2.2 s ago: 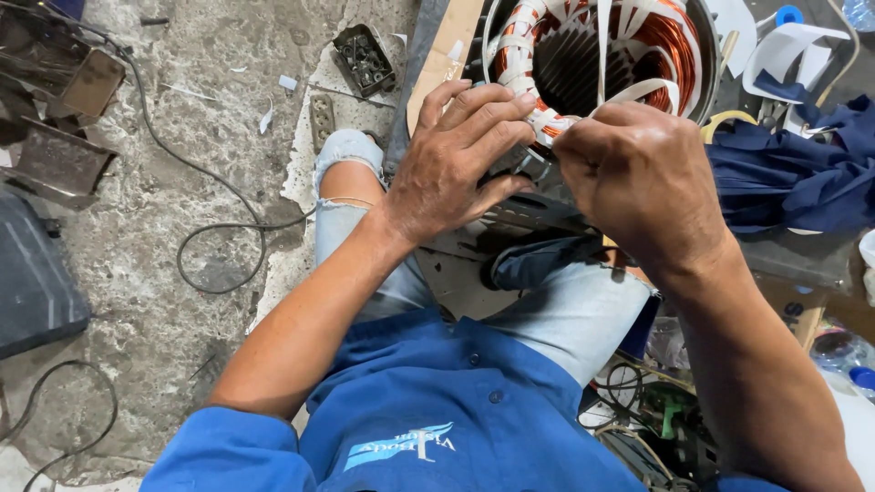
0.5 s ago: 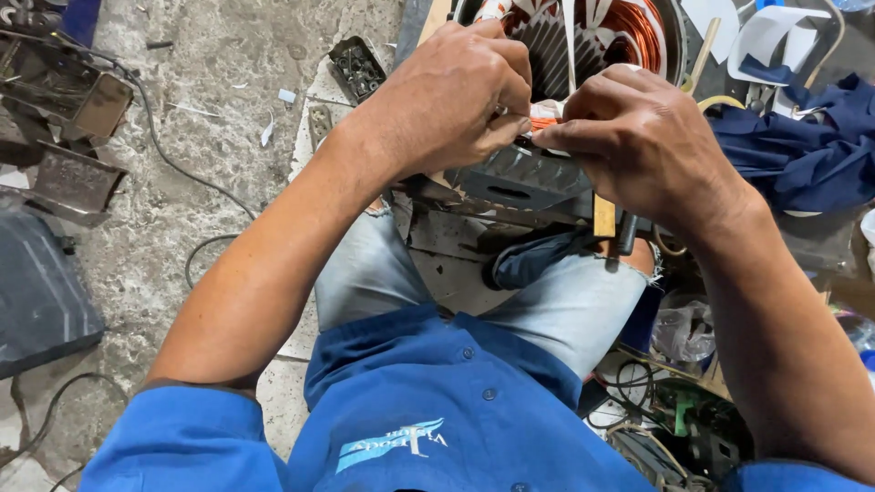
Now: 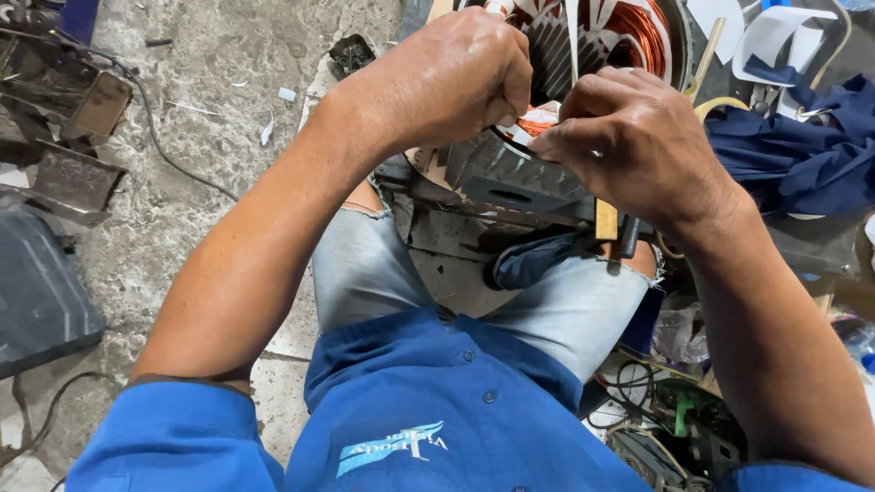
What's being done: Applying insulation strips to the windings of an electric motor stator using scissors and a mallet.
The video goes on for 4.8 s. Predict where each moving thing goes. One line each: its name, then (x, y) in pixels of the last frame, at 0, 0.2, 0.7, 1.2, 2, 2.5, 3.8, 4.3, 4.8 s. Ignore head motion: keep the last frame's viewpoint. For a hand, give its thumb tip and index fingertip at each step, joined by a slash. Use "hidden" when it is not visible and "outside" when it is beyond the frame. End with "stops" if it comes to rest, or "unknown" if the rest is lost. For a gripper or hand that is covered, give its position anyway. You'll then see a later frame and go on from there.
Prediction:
left hand: (497, 109)/(499, 117) (488, 108)/(496, 118) (509, 114)/(514, 113) (507, 118)/(524, 116) (509, 121)/(527, 119) (530, 114)/(542, 109) (525, 114)/(539, 122) (513, 106)/(516, 108) (510, 105)/(525, 118)
right hand: (545, 142)/(547, 144) (544, 138)/(549, 138) (543, 133)/(553, 144) (546, 148)/(536, 143) (548, 153)/(541, 141) (559, 153)/(547, 133) (551, 147)/(547, 134) (570, 147)/(565, 133) (564, 140)/(564, 140)

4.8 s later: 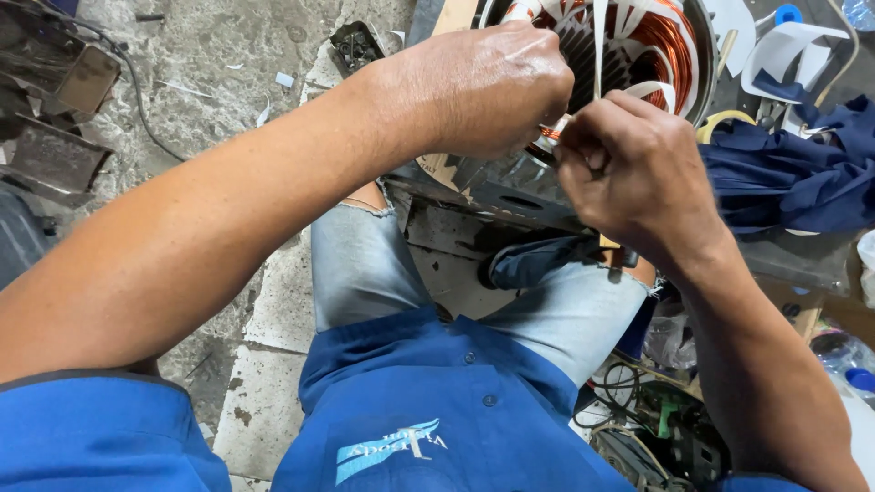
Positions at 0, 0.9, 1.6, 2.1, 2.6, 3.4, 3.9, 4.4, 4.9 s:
white cloth binding strip: (555, 131) (582, 128) (571, 121) (549, 132) (540, 145) (559, 131) (572, 122) (560, 140) (549, 156)
left hand: (522, 110)/(536, 124) (535, 104)/(534, 121) (527, 111)/(533, 122) (521, 120)/(536, 133) (526, 128)/(533, 131) (523, 133)/(522, 136) (525, 141)/(531, 147) (541, 121)/(540, 134) (544, 122)/(541, 140)
right hand: (575, 149)/(576, 149) (586, 155)/(588, 154) (581, 153)/(589, 168) (568, 150)/(565, 159) (567, 141)/(554, 152) (558, 163)/(560, 155) (567, 170)/(562, 177) (568, 167)/(569, 171) (564, 175)/(571, 166)

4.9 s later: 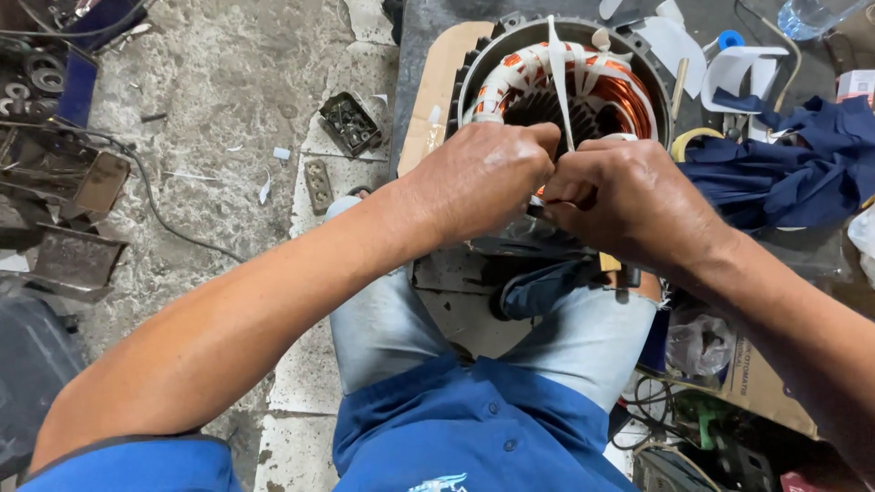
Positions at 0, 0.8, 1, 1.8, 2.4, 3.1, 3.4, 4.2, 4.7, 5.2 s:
large metal scissors: hidden hidden hidden hidden hidden hidden (697, 226) (691, 230) (728, 249) (628, 242)
left hand: (527, 172)/(527, 188) (528, 189)/(524, 204) (519, 190)/(515, 205) (536, 191)/(512, 194) (530, 188)/(514, 190) (488, 193)/(513, 178) (499, 200)/(524, 188) (501, 203)/(490, 211) (513, 194)/(502, 196) (498, 190)/(497, 200)
right hand: (555, 214)/(559, 207) (542, 219)/(536, 205) (547, 214)/(538, 211) (538, 210)/(530, 199) (535, 209)/(530, 196) (556, 217)/(543, 222) (683, 145)/(683, 139) (690, 260)/(704, 264) (703, 250)/(734, 273) (653, 238)/(674, 234)

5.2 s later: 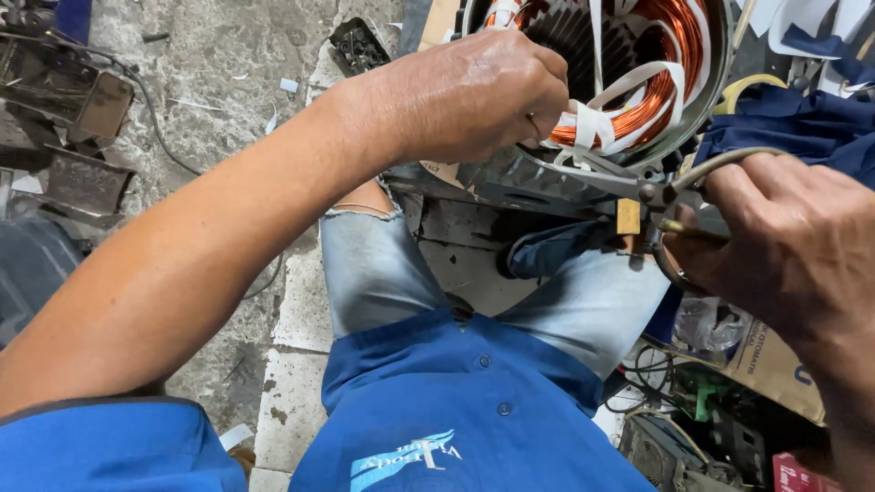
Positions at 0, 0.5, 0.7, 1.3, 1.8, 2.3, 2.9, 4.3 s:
large metal scissors: (662, 197) (643, 172) (638, 172) (635, 171) (636, 174) (736, 152) (718, 215) hidden
white cloth binding strip: (580, 126) (556, 125) (551, 128) (548, 128) (551, 128) (554, 138) (560, 148) (543, 140)
left hand: (523, 124)/(521, 135) (518, 118)/(510, 130) (508, 120)/(513, 132) (476, 109)/(521, 127) (477, 112)/(518, 131) (494, 118)/(518, 127) (522, 162)/(531, 136) (518, 156)/(523, 132)
right hand: (691, 194)/(718, 190) (697, 182)/(709, 176) (684, 175)/(709, 160) (694, 151)/(718, 161) (697, 150)/(718, 160) (758, 162)/(779, 146) (742, 211)/(773, 193) (571, 170)/(576, 135)

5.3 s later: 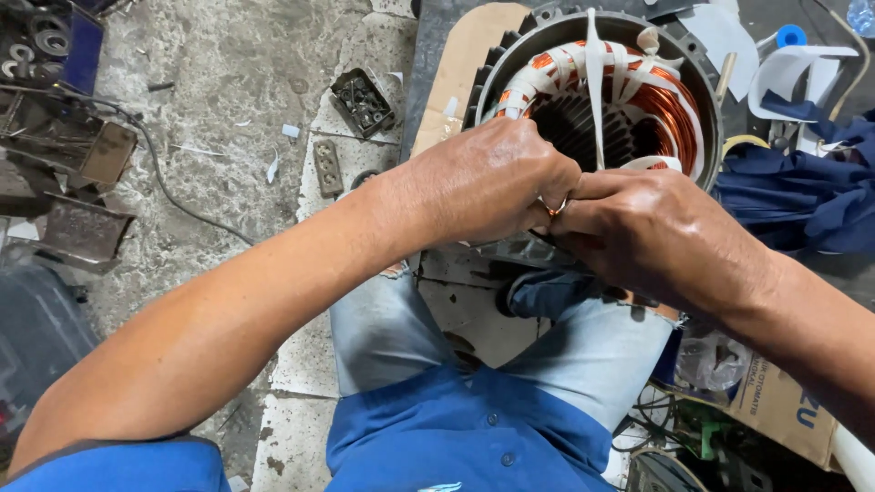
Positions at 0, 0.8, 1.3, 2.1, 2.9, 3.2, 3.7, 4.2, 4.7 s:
white cloth binding strip: (552, 209) (576, 216) (577, 215) (595, 214) (591, 204) (576, 199) (592, 214) (591, 208) (565, 202)
left hand: (536, 208)/(540, 209) (544, 210)/(545, 206) (538, 225)/(548, 198) (538, 222)/(544, 204) (545, 216)/(548, 206) (542, 211)/(546, 203) (542, 208)/(543, 208) (550, 207)/(559, 205) (551, 207)/(580, 188)
right hand: (581, 241)/(558, 235) (575, 239)/(590, 217) (570, 223)/(588, 214) (615, 233)/(611, 227) (638, 220)/(606, 216) (623, 278)/(597, 255) (628, 270)/(630, 260) (620, 264)/(621, 254) (596, 250)/(560, 244)

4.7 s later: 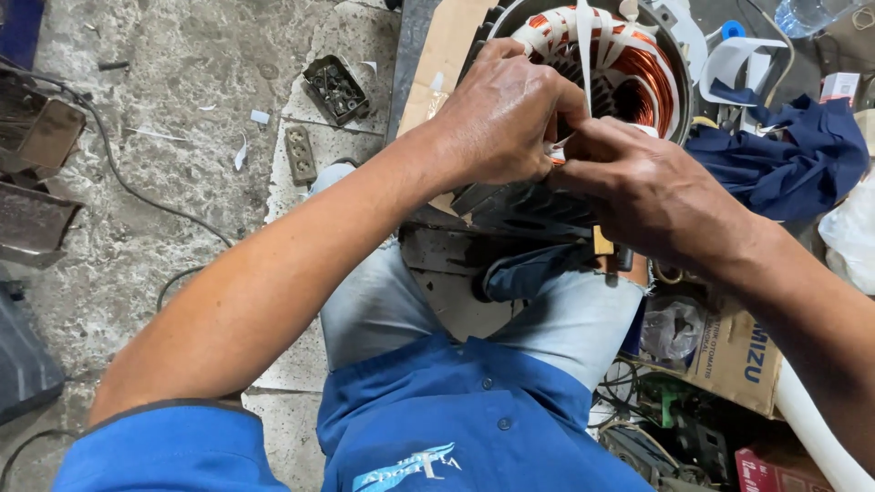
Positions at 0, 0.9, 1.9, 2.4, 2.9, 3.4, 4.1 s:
white cloth binding strip: (559, 146) (571, 149) (558, 142) (554, 154) (553, 158) (558, 146) (586, 115)
left hand: (545, 155)/(572, 134) (550, 164)/(565, 124) (548, 123)/(549, 114) (552, 129)/(554, 128) (567, 131)/(549, 140) (574, 122)/(550, 127) (570, 91)/(579, 93)
right hand: (589, 188)/(557, 184) (601, 143)/(586, 144) (585, 108)/(585, 109) (588, 119)/(581, 119) (585, 129)/(588, 116) (577, 119)/(582, 116) (600, 146)/(601, 126)

